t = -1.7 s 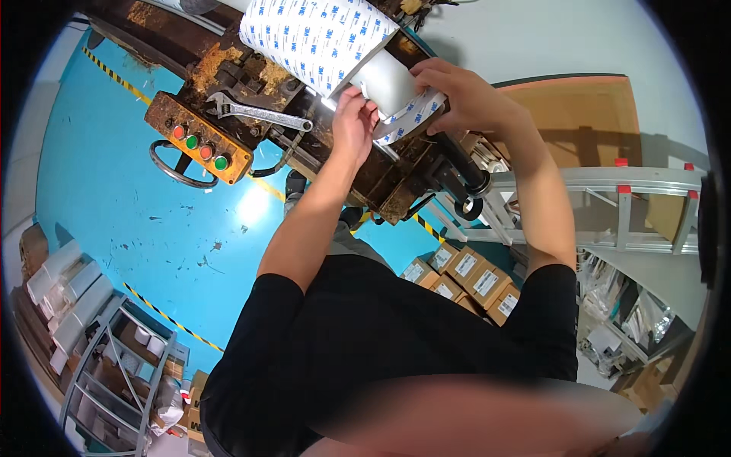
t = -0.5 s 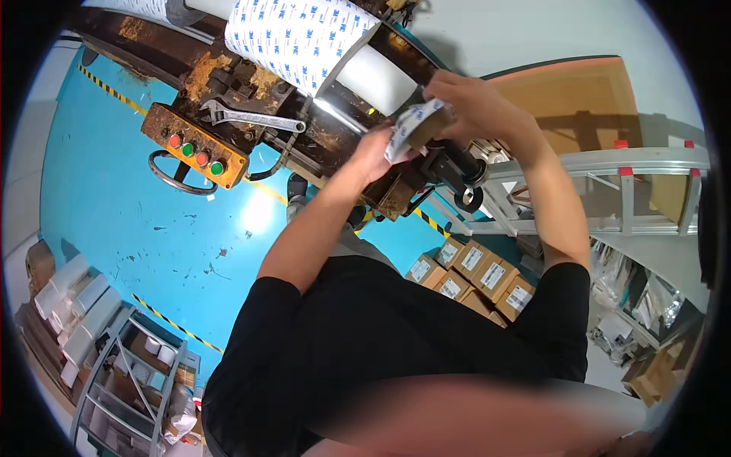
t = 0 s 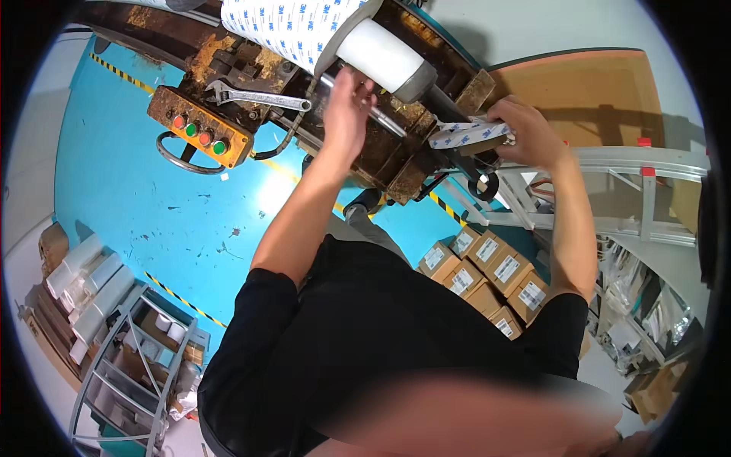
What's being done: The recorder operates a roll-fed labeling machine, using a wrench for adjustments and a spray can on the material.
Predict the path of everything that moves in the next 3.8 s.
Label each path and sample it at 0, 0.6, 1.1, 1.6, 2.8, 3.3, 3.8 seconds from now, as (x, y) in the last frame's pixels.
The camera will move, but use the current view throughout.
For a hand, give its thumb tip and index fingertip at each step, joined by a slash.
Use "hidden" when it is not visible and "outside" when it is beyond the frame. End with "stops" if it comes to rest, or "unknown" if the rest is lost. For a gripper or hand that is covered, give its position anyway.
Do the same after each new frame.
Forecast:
narrow printed tape roll: (471, 137) (468, 145) (463, 156) (466, 157) (469, 139) (484, 163) (487, 176)
left hand: (346, 73)/(360, 67) (333, 57)/(354, 55) (350, 56)/(358, 56) (349, 55)/(360, 58) (408, 107)/(413, 108) (446, 164)/(447, 167) (453, 169)/(452, 173)
right hand: (504, 144)/(495, 121) (502, 156)/(489, 136) (500, 165)/(481, 146) (506, 164)/(487, 143) (506, 142)/(487, 123) (508, 161)/(496, 146) (513, 186)/(508, 166)

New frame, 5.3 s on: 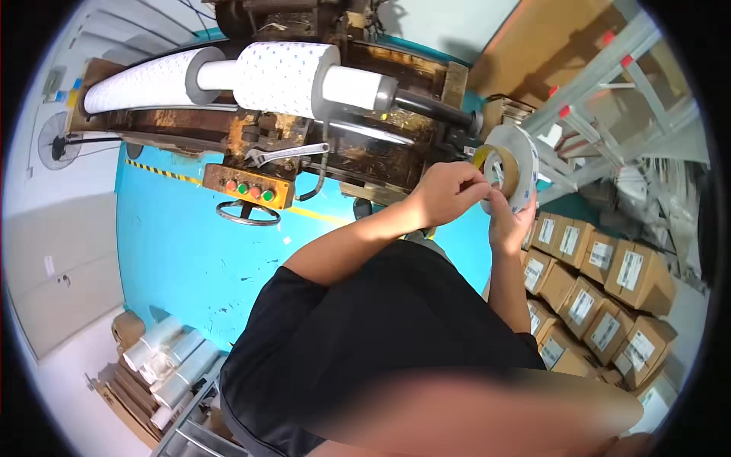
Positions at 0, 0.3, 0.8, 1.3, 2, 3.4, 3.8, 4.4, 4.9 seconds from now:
narrow printed tape roll: (507, 169) (503, 160) (539, 211) (470, 193) hidden (464, 247) (390, 276) hidden hidden
wide white 3M tape roll: (286, 79) (286, 79) (286, 77) (393, 104) (482, 150) (312, 267) (297, 302) (153, 314) (97, 248)
left hand: (486, 188)/(480, 187) (423, 156)/(422, 159) (268, 93)/(291, 74) (357, 114)/(384, 97) (451, 146)/(463, 139) (328, 274)/(346, 261) (294, 299)/(309, 276) (154, 309)/(153, 290) (93, 261)/(94, 243)
right hand: (493, 191)/(512, 168) (496, 186)/(517, 158) (535, 218)/(549, 208) (477, 187)/(480, 189) (472, 173)/(463, 163) (460, 256)/(468, 244) (388, 294)/(391, 269) (186, 277)/(188, 266) (118, 230)/(119, 221)

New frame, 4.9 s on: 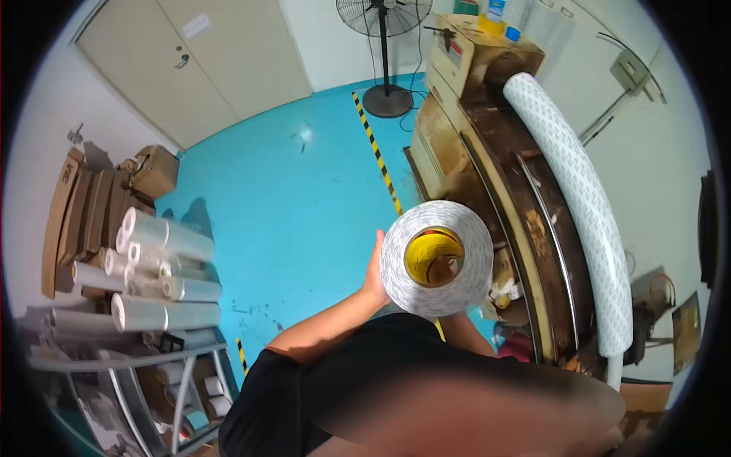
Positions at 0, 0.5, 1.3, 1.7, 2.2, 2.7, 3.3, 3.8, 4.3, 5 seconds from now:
narrow printed tape roll: hidden hidden (380, 58) (339, 55) (319, 59) (318, 50) (317, 48) (333, 63) (284, 178) (239, 411)
wide white 3M tape roll: (436, 259) (398, 119) (386, 61) (311, 51) (279, 52) (283, 45) (284, 41) (295, 70) (286, 128) (332, 438)
left hand: (374, 227)/(413, 221) (358, 95)/(377, 96) outside outside (422, 6)/(423, 5) (425, 7)/(423, 7) (431, 9)/(431, 8) unknown
right hand: (437, 258)/(439, 243) (409, 123)/(399, 115) (389, 63)/(394, 54) (323, 53)/(337, 53) (297, 56)/(307, 56) (292, 47)/(308, 48) (291, 44)/(305, 45) (295, 66)/(311, 72) (289, 145)/(304, 162) (240, 407)/(241, 409)

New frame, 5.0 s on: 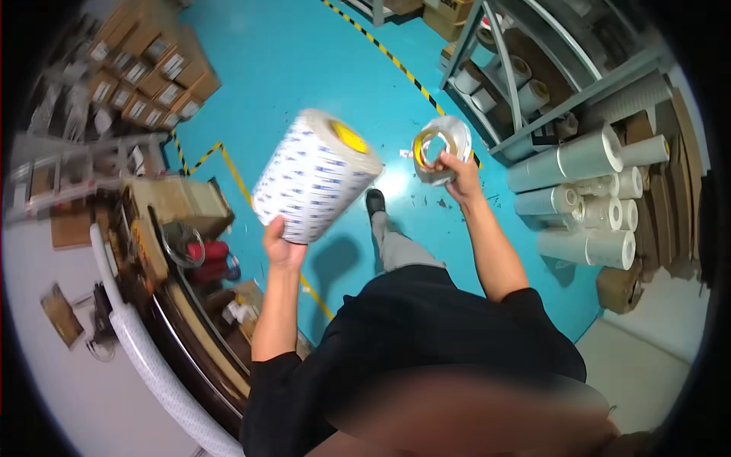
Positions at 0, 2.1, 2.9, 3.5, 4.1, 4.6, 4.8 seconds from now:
narrow printed tape roll: (442, 150) outside outside outside outside outside outside
wide white 3M tape roll: (316, 176) outside outside outside outside outside outside
left hand: (281, 220)/(286, 193) outside outside outside outside outside outside
right hand: (442, 159)/(441, 152) outside outside outside outside outside outside

